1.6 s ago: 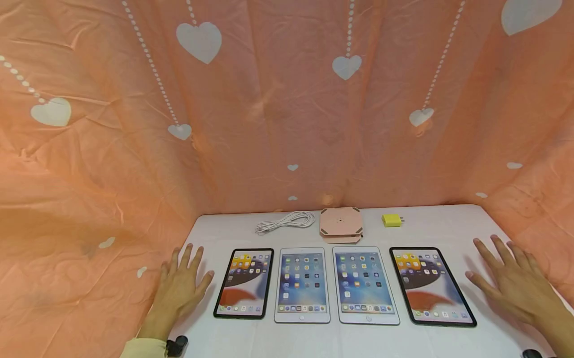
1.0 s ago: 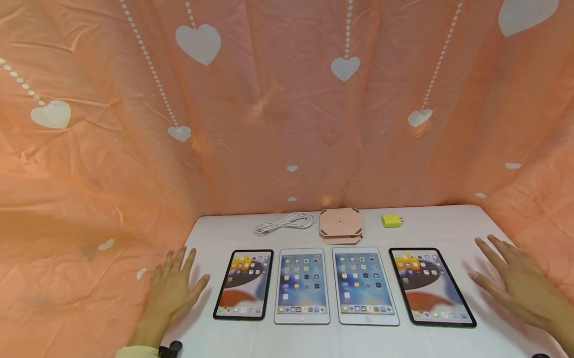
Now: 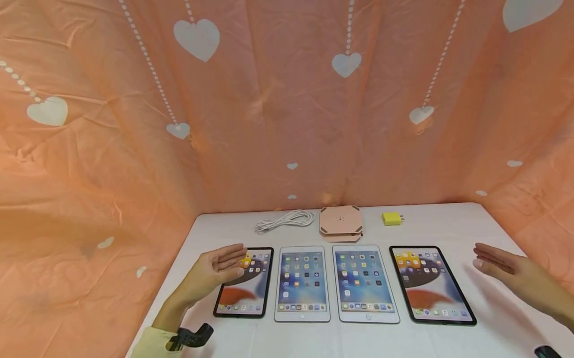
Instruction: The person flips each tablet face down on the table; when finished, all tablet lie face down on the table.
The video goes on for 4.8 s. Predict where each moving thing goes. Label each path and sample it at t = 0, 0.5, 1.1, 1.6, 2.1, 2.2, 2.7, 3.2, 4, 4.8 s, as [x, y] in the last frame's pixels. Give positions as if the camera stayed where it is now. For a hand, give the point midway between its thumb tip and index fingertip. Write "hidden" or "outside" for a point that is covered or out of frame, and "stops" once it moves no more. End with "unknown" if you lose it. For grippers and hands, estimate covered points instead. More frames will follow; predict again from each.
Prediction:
large black-bezel tablet with gray back: [431, 284] [431, 284] [431, 284] [431, 284] [431, 284] [431, 284] [436, 281] [456, 273] [435, 269] [412, 270]
left hand: [240, 257] [292, 252] [351, 265] [384, 273] [395, 271] [399, 271] [404, 271] [415, 262] [425, 226] [390, 233]
right hand: [473, 254] [468, 255] [468, 259] [462, 261] [455, 267] [453, 270] [458, 261] [474, 241] [434, 231] [434, 251]

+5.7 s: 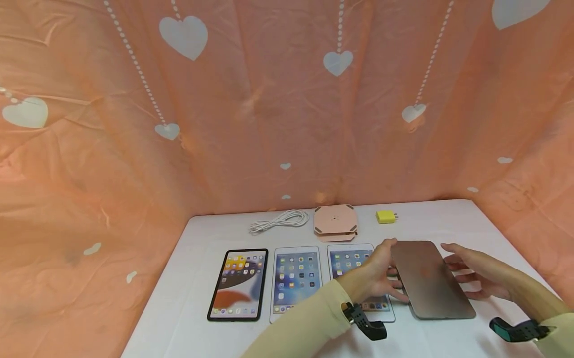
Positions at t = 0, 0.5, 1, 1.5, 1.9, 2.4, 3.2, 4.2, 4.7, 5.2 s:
white tablet with gold back: [360, 282] [360, 282] [360, 282] [360, 282] [360, 282] [362, 282] [380, 280] [378, 275] [361, 276] [353, 278]
left hand: [400, 253] [391, 259] [333, 254] [319, 257] [324, 256] [332, 256] [350, 257] [371, 233] [347, 235] [327, 242]
right hand: [442, 256] [444, 256] [418, 249] [395, 251] [389, 253] [383, 255] [396, 250] [378, 240] [357, 244] [368, 253]

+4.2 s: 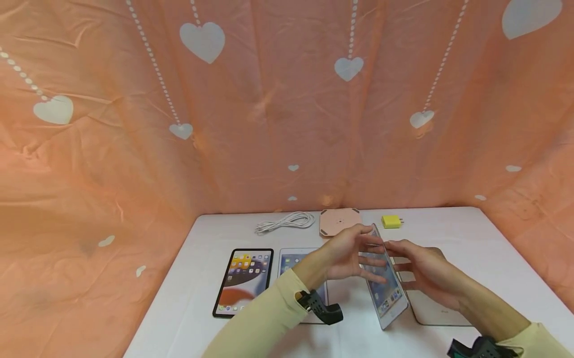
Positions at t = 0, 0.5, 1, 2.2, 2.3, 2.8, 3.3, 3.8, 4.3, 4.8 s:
white tablet with gold back: [383, 277] [366, 278] [358, 280] [371, 287] stops
left hand: [377, 236] [353, 236] [333, 243] [340, 260] [339, 260] [316, 257] [274, 260] [271, 261] [279, 263] [293, 264]
right hand: [383, 243] [363, 246] [373, 256] [388, 258] [388, 258] [382, 256] [353, 260] [332, 265] [325, 264] [331, 260]

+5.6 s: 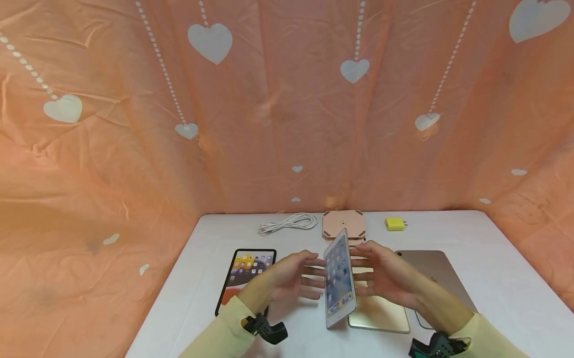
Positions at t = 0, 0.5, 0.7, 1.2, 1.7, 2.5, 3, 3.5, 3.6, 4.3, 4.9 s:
white tablet with gold back: [339, 278] [324, 278] [319, 278] [312, 279] [309, 281] [309, 288] stops
left hand: [319, 261] [313, 238] [309, 238] [295, 241] [284, 248] [283, 264] [288, 267] [253, 263] [240, 264] [218, 262] [232, 266]
right hand: [347, 249] [325, 249] [319, 252] [327, 266] [326, 269] [330, 269] [330, 268] [307, 262] [297, 264] [272, 269] [269, 269]

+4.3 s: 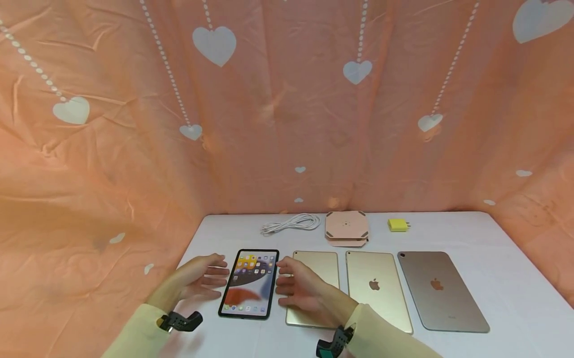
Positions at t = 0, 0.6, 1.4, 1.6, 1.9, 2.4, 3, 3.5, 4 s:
small black-bezel tablet with gray back: [249, 283] [253, 285] [274, 280] [271, 280] [266, 278] [251, 277] [244, 280] [250, 284] hidden
left hand: [221, 262] [236, 266] [265, 255] [272, 244] [267, 243] [243, 244] [225, 252] [228, 263] unknown
right hand: [274, 269] [272, 269] [281, 256] [274, 253] [266, 251] [258, 250] [267, 266] [272, 264] unknown

